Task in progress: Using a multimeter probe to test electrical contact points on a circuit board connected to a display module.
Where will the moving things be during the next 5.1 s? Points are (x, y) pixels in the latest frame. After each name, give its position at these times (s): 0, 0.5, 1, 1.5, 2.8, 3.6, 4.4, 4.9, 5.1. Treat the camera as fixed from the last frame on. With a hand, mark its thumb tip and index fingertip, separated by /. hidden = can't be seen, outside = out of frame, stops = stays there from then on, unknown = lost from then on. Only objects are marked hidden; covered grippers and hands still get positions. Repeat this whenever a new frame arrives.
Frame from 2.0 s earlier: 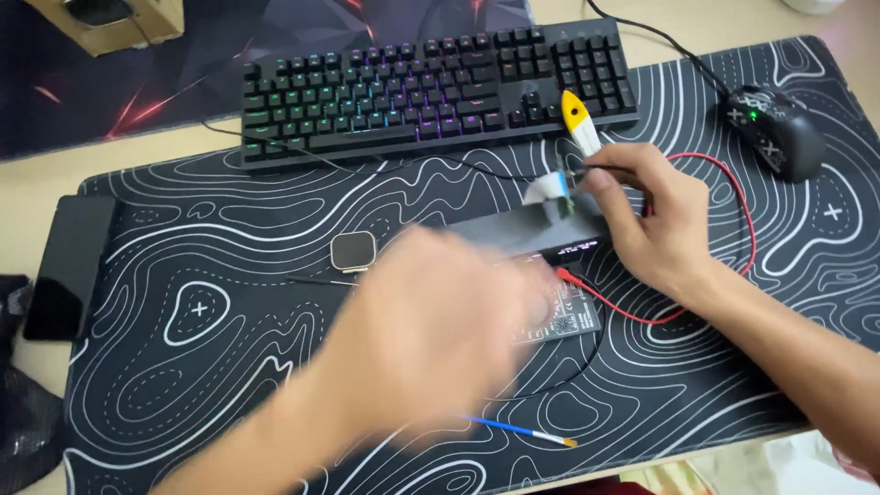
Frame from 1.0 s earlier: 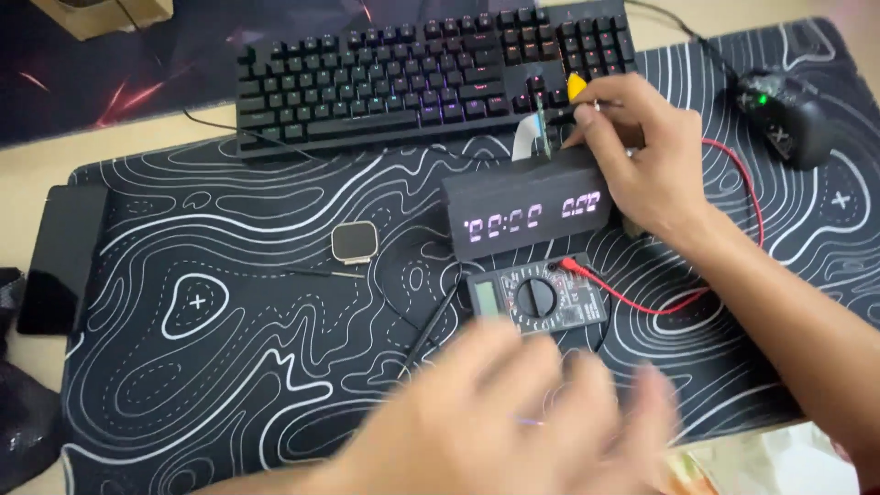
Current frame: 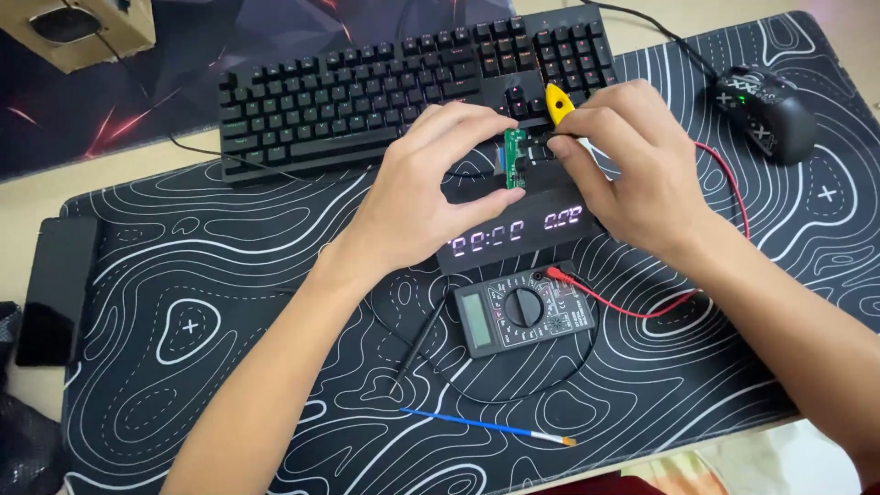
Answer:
dark gray digital clock: (520, 231) (520, 231) (520, 231) (520, 231) (520, 231) (522, 238) (516, 225) (504, 205) (504, 203)
green circuit board with ribbon cable: (513, 158) (518, 175) (520, 184) (519, 168) (520, 160) (518, 162) (546, 319) (546, 319) (540, 308)
thin black power cable: (553, 135) (563, 146) (566, 153) (542, 150) hidden hidden (619, 145) stops
left hand: (520, 192)/(515, 127) (526, 204)/(512, 141) (529, 215)/(516, 159) (530, 204)/(517, 142) (515, 194)/(517, 129) (518, 197)/(497, 143) (492, 292)/(489, 201) (537, 358)/(492, 300) (526, 332)/(503, 292)
right hand: (559, 134)/(563, 129) (560, 144)/(572, 134) (569, 161)/(579, 141) (541, 163)/(541, 150) (542, 135)/(551, 138) (560, 248)/(560, 175) (551, 277)/(539, 181) (555, 251)/(542, 155) (567, 255)/(551, 142)

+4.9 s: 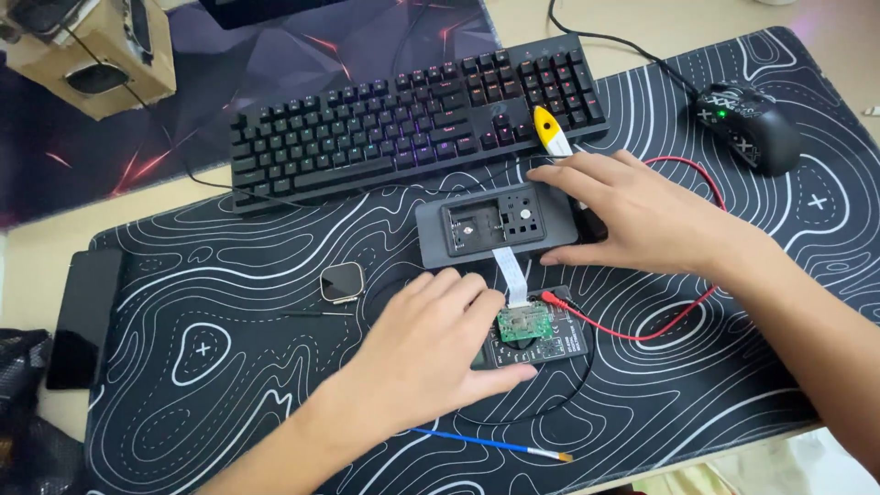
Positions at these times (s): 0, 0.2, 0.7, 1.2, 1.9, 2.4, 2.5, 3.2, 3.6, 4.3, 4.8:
red multimeter probe: (624, 220) (624, 220) (624, 220) (624, 220) (625, 215) (646, 208) (645, 180) (536, 283) (565, 276) (589, 305) (579, 305)
black multimeter probe: (402, 360) (402, 360) (402, 360) (402, 360) (402, 360) (402, 360) (402, 360) (424, 293) (470, 354) (473, 367) (470, 365)
left hand: (532, 371)/(487, 315) (521, 347)/(498, 308) (521, 356)/(500, 317) (528, 343)/(502, 310) (531, 358)/(496, 304) (430, 399)/(362, 408) (429, 391)/(381, 400) (461, 325)/(467, 308) (511, 362)/(510, 348) (507, 358)/(517, 338) (506, 354)/(514, 339)
right hand: (547, 267)/(531, 176) (559, 270)/(538, 163) (564, 358)/(593, 326) (574, 354)/(593, 325) (626, 217)/(674, 236) (646, 196)/(674, 205) (649, 175)/(673, 185) (559, 317)/(548, 308) (556, 318)/(554, 314) stops

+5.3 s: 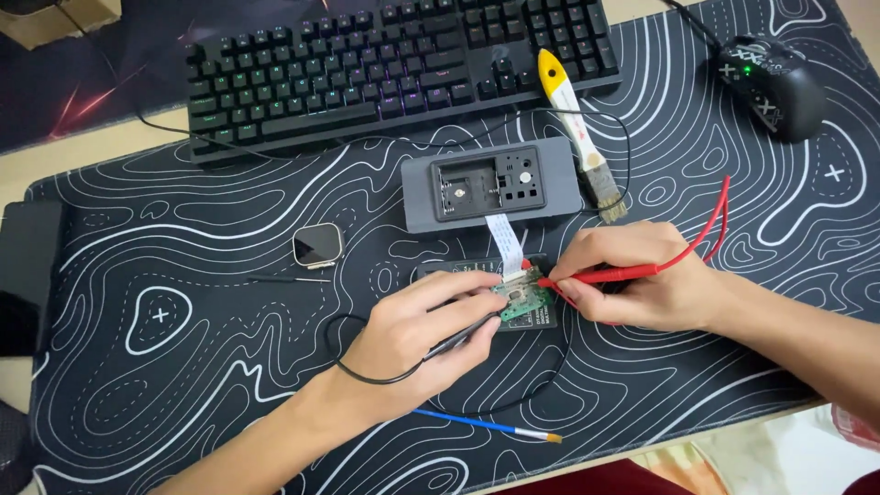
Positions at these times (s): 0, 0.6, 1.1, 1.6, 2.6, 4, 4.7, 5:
left hand: (495, 320)/(503, 308) (495, 320)/(505, 303) (496, 319)/(503, 305) (495, 320)/(506, 305) (494, 329)/(505, 310) (505, 317)/(514, 295) stops

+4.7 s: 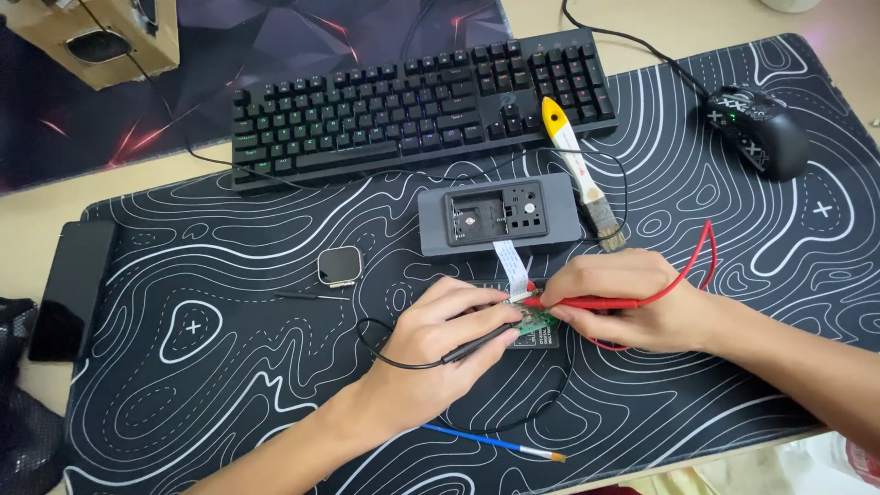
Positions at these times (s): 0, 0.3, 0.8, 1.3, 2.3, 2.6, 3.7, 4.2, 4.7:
red multimeter probe: (590, 302) (592, 301) (591, 302) (594, 299) (616, 301) (616, 303) (624, 310) (622, 316) (621, 319)
right hand: (557, 314)/(547, 306) (558, 314)/(548, 305) (556, 313)/(547, 306) (561, 311)/(554, 304) (577, 309)/(576, 312) (575, 312)/(572, 311) (578, 307)/(561, 313) stops

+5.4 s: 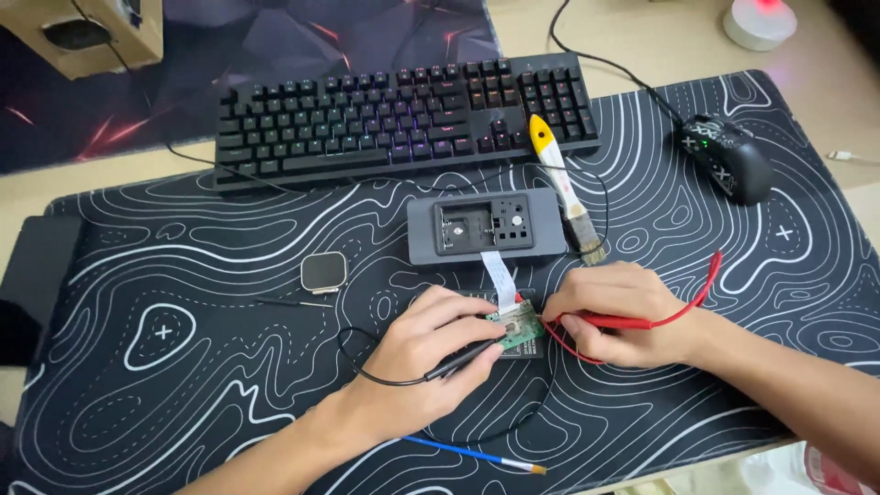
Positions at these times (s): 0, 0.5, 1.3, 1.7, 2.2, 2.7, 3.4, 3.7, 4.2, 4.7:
red multimeter probe: (605, 322) (597, 319) (593, 316) (589, 321) (574, 328) (584, 320) (584, 287) (524, 99) (513, 27) (511, 27)
right hand: (562, 316)/(547, 321) (557, 326)/(541, 323) (553, 326)/(548, 319) (547, 330)/(539, 320) (531, 342)/(522, 324) (538, 331)/(540, 321) (547, 290)/(540, 298) (513, 82)/(480, 44) (501, 13)/outside (500, 11)/outside

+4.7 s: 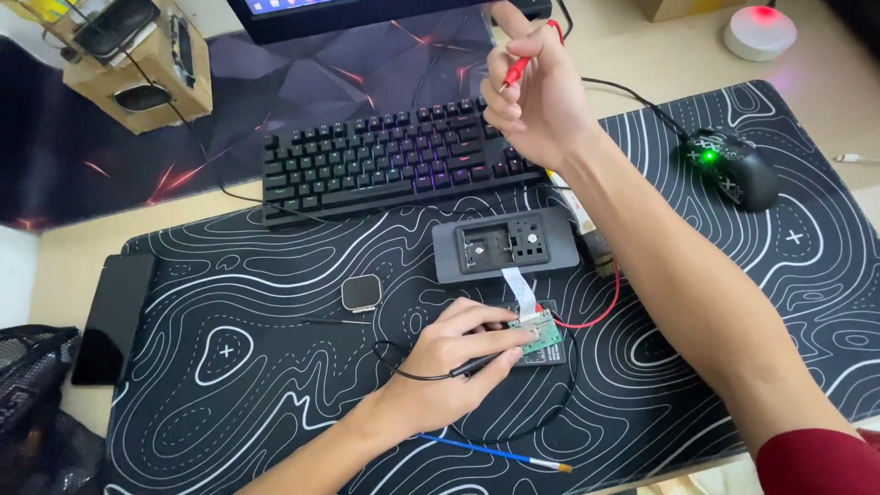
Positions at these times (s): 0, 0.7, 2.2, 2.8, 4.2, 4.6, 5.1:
red multimeter probe: (518, 66) (625, 254) (590, 311) (590, 314) (583, 315) (596, 309) (604, 320)
right hand: (507, 56)/outside (586, 261)/(575, 252) (544, 311)/(537, 315) (550, 324)/(545, 321) (547, 326)/(544, 323) (557, 320)/(556, 322) (564, 317)/(564, 321)

